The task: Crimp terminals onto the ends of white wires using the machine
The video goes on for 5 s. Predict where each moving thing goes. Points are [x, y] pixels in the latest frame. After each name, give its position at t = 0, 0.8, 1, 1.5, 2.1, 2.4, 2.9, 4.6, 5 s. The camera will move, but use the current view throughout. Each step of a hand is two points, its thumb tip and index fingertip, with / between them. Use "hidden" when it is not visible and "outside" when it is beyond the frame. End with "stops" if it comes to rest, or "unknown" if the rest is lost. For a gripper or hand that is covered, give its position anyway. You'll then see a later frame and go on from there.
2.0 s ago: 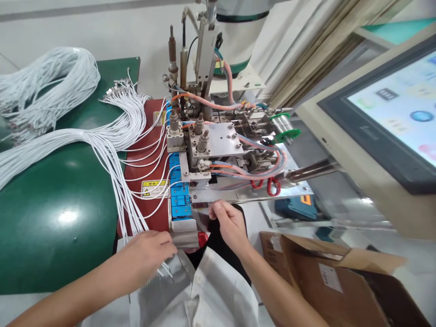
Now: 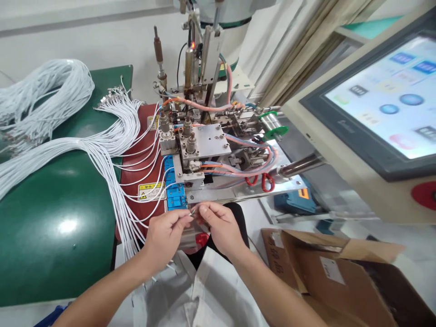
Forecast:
white wire: [184, 216] [183, 217] [185, 220] [184, 218] [181, 210] [181, 211] [175, 201] [154, 205] [154, 205]
white wire: hidden hidden hidden hidden hidden hidden hidden [155, 263] [166, 262]
left hand: [187, 217]/[192, 215] [186, 217]/[188, 231] [188, 222]/[188, 238] [187, 220]/[190, 230] [182, 214]/[186, 216] [183, 214]/[186, 211] [169, 203]/[177, 201] [152, 261]/[157, 263] [162, 259]/[162, 264]
right hand: [199, 207]/[194, 214] [192, 214]/[194, 221] [193, 221]/[198, 226] [195, 218]/[196, 223] [191, 212]/[190, 216] [191, 210]/[190, 216] [191, 200]/[189, 204] [214, 191]/[210, 206] [214, 203]/[207, 215]

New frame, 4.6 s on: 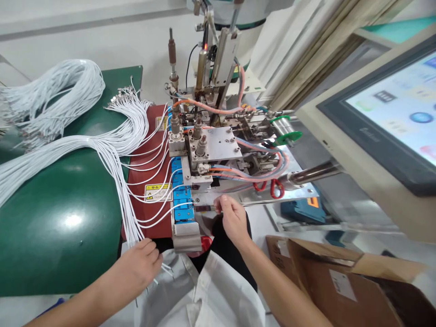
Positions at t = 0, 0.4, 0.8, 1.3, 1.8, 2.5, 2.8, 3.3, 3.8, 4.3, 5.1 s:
white wire: [160, 264] [172, 265] [194, 229] [193, 218] [193, 222] [190, 216] [191, 215] [190, 215] [189, 214] [189, 213] [185, 204]
left hand: [157, 262]/[162, 265] [168, 261]/[168, 266] [197, 233]/[203, 225] [196, 220]/[200, 214] [197, 223]/[199, 225] [193, 219]/[198, 223] [195, 217]/[197, 221] [192, 218]/[197, 222] [192, 217]/[194, 221] [191, 216]/[193, 216] [178, 206]/[183, 207]
right hand: [223, 195]/[218, 210] [224, 207]/[215, 220] [211, 224]/[207, 226] [208, 219]/[202, 218] [208, 216]/[206, 223] [202, 218]/[200, 220] [202, 214]/[202, 221] [201, 216]/[198, 220] [198, 215]/[199, 224] [198, 214]/[199, 218] [198, 201]/[198, 207]

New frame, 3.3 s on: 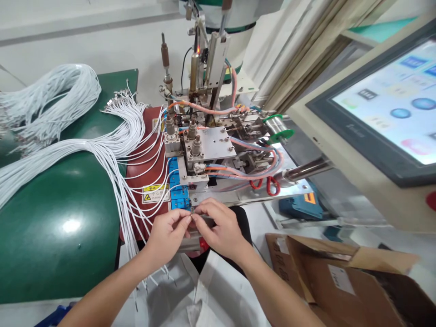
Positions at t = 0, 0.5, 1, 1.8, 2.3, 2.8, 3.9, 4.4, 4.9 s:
white wire: [187, 214] [186, 213] [186, 212] [182, 204] [180, 204] [181, 204] [182, 204] [189, 210] [185, 212]
left hand: [189, 217]/[194, 221] [189, 216]/[191, 220] [188, 216]/[191, 215] [175, 206]/[181, 207] [174, 204]/[179, 207] [175, 204]/[179, 208] [174, 206]/[178, 207] [185, 211]/[191, 207] [184, 216]/[188, 214]
right hand: [198, 215]/[195, 219] [195, 214]/[196, 223] [195, 213]/[196, 217] [195, 201]/[195, 206] [192, 202]/[197, 207] [196, 200]/[196, 207] [193, 196]/[195, 207] [197, 207]/[198, 205] [188, 210]/[190, 210]

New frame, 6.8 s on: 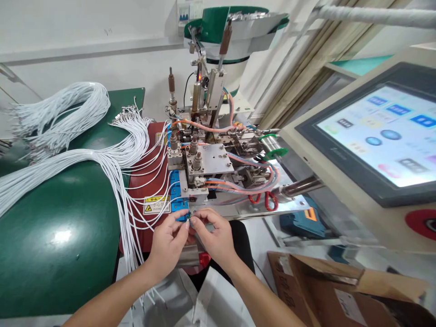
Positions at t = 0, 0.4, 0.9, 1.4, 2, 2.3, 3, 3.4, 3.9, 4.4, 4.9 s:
white wire: [185, 216] [186, 219] [181, 215] [181, 215] [178, 209] [160, 214] stops
white wire: hidden hidden hidden hidden hidden [149, 281] [193, 230] [191, 228] [188, 223] [187, 222] [184, 218]
left hand: [187, 222]/[186, 213] [183, 222]/[186, 220] [172, 216]/[179, 217] [172, 216]/[179, 218] [171, 218]/[177, 213] [155, 278]/[155, 287] [192, 234]/[199, 226] [195, 231]/[200, 233] [190, 225]/[188, 229] [189, 226]/[190, 229] [185, 221]/[188, 223]
right hand: [195, 218]/[193, 223] [199, 215]/[197, 220] [196, 215]/[194, 220] [196, 211]/[195, 221] [203, 204]/[201, 216] [216, 207]/[211, 222] [205, 226]/[204, 227] [198, 223]/[196, 227] [198, 217]/[194, 225] [194, 219]/[194, 226] [191, 217]/[191, 225]

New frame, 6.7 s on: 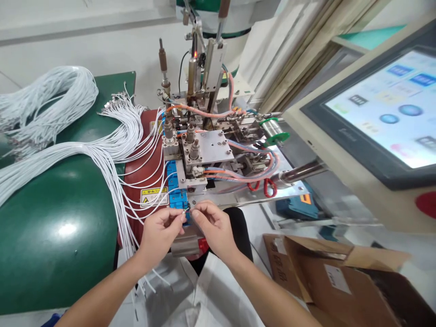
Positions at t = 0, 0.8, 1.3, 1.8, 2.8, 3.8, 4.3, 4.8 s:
white wire: [184, 212] [179, 209] [178, 207] [178, 207] [156, 206] stops
white wire: hidden hidden hidden hidden [156, 270] [189, 225] [188, 214] [187, 214]
left hand: [184, 215]/[185, 215] [170, 210]/[177, 209] [169, 208]/[176, 208] [167, 209]/[175, 209] [168, 276]/[171, 282] [192, 225]/[195, 206] [187, 216]/[189, 218] [185, 216]/[188, 221]
right hand: [193, 211]/[192, 215] [193, 206]/[194, 210] [192, 205]/[193, 211] [191, 199]/[196, 212] [216, 196]/[211, 211] [202, 216]/[199, 220] [200, 211]/[195, 209] [195, 213]/[193, 217]

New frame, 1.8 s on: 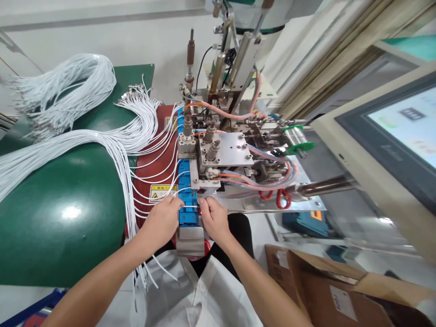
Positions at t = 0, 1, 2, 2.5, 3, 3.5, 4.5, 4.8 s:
white wire: [188, 206] [167, 203] stops
white wire: hidden [160, 265] [199, 226] [198, 214] stops
left hand: [175, 207]/[184, 208] [171, 273]/[174, 280] [202, 227]/[207, 208] [198, 216]/[199, 219] [196, 217]/[198, 222] [200, 217]/[198, 229] [197, 218]/[198, 224] [199, 219]/[199, 225]
right hand: [201, 199]/[205, 213] [230, 200]/[222, 215] [214, 219]/[211, 223] [212, 214]/[207, 211] [207, 215]/[204, 219] [207, 215]/[206, 222] [203, 218]/[204, 228] [206, 215]/[205, 219]

